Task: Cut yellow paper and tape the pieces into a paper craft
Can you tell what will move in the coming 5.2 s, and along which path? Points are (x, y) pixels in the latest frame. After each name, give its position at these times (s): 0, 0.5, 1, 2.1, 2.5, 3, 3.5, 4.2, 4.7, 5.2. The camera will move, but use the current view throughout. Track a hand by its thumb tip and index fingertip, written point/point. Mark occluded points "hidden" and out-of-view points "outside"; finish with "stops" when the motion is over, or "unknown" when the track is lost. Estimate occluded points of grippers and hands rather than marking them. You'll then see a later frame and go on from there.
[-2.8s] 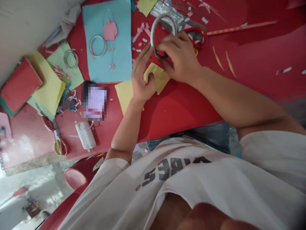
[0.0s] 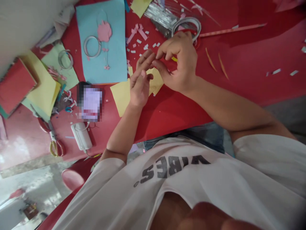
left hand: (143, 70)/(152, 56) (147, 76)/(155, 59) (147, 79)/(154, 57) (133, 68)/(144, 47) (125, 65)/(149, 49) (130, 66)/(150, 49) (129, 66)/(135, 47) (122, 69)/(147, 51) (140, 78)/(153, 52) (126, 70)/(153, 54)
right hand: (155, 60)/(161, 63) (157, 62)/(167, 63) (162, 61)/(171, 61) (160, 63)/(171, 62) (162, 43)/(162, 40) (157, 54)/(161, 56) (148, 66)/(153, 52) (151, 58)/(151, 55) (154, 56)/(155, 58) (156, 54)/(158, 57)

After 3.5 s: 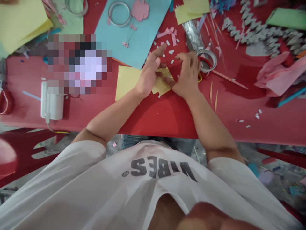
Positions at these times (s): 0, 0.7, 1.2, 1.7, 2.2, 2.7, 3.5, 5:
notched yellow paper craft piece: (163, 83) (163, 83) (163, 83) (163, 83) (163, 83) (163, 83) (163, 83) (159, 94)
left hand: (154, 58)/(167, 45) (149, 56)/(176, 55) (161, 75)/(180, 59) (154, 60)/(179, 61) (149, 54)/(170, 65) (154, 51)/(181, 61) (160, 66)/(173, 69) (166, 91)/(164, 79)
right hand: (167, 68)/(177, 59) (176, 63)/(175, 61) (178, 63)/(176, 65) (184, 63)/(181, 65) (183, 61)/(179, 62) (178, 62)/(174, 61) (174, 67)/(175, 72) (183, 62)/(177, 67)

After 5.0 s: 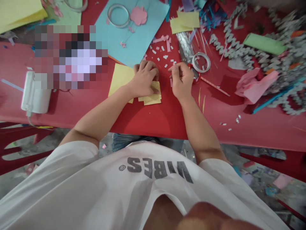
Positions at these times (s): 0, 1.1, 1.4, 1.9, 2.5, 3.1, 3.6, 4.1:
notched yellow paper craft piece: (152, 94) (161, 83) stops
left hand: (159, 92)/(158, 81) (159, 70)/(162, 73) (163, 69)/(163, 74) (163, 66)/(164, 71) (163, 67)/(163, 71) (163, 68)/(164, 72) (163, 71)/(165, 73) (163, 72)/(165, 72)
right hand: (175, 66)/(170, 71) (169, 73)/(168, 72) (168, 73)/(166, 73) (162, 76)/(164, 75) (164, 77)/(163, 76) (165, 75)/(164, 77) (163, 76)/(165, 77) (164, 75)/(166, 73)

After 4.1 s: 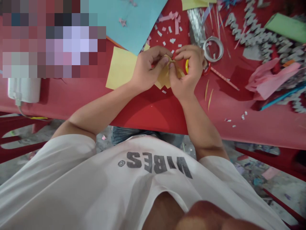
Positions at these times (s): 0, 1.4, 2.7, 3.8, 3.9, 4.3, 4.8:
white tape roll: (213, 49) (213, 49) (214, 42) (190, 49) (189, 49) (184, 49) (186, 55)
notched yellow paper craft piece: (165, 73) (165, 70) (169, 80) stops
left hand: (170, 58)/(171, 59) (170, 57)/(169, 48) (168, 62)/(170, 44) (171, 67)/(175, 53) (171, 65)/(172, 57) (172, 61)/(172, 45) (171, 59)/(168, 58)
right hand: (170, 63)/(173, 60) (172, 59)/(177, 57) (200, 54)/(200, 54) (167, 61)/(172, 68) (168, 61)/(171, 67) (170, 63)/(170, 65) (168, 64)/(173, 72)

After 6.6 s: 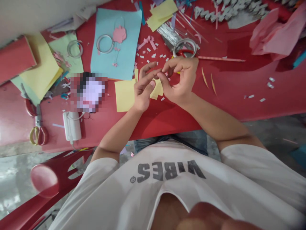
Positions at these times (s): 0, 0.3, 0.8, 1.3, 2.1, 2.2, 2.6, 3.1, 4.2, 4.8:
left hand: (153, 81)/(159, 71) (155, 87)/(161, 70) (152, 86)/(158, 65) (148, 80)/(158, 66) (140, 70)/(157, 67) (140, 70)/(157, 68) (145, 71)/(159, 70) (153, 75)/(159, 68) (145, 70)/(152, 67) (152, 73)/(150, 69)
right hand: (162, 77)/(164, 73) (163, 75)/(169, 76) (163, 77)/(167, 77) (161, 68)/(163, 73) (158, 67)/(158, 65) (158, 68)/(158, 67) (158, 69)/(163, 72) (156, 68)/(165, 73) (163, 65)/(169, 70) (152, 76)/(158, 78)

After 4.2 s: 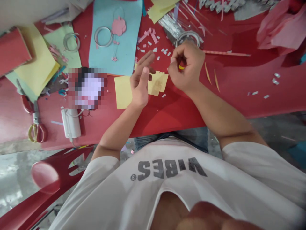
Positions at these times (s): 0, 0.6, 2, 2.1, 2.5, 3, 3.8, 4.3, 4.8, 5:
notched yellow paper craft piece: (158, 83) (158, 83) (158, 83) (158, 83) (156, 82) (154, 78) stops
left hand: (146, 64)/(154, 61) (154, 67)/(151, 63) (155, 69)/(147, 61) (151, 69)/(145, 59) (155, 82)/(148, 58) (151, 74)/(144, 57) (150, 70)/(143, 67) (151, 70)/(145, 68) (151, 69)/(146, 66) (153, 72)/(145, 66)
right hand: (166, 59)/(171, 64) (154, 70)/(160, 73) (157, 72)/(160, 75) (161, 67)/(163, 71) (164, 61)/(165, 55) (154, 67)/(158, 53) (161, 66)/(164, 46) (158, 65)/(162, 47) (161, 65)/(162, 48) (160, 67)/(162, 48)

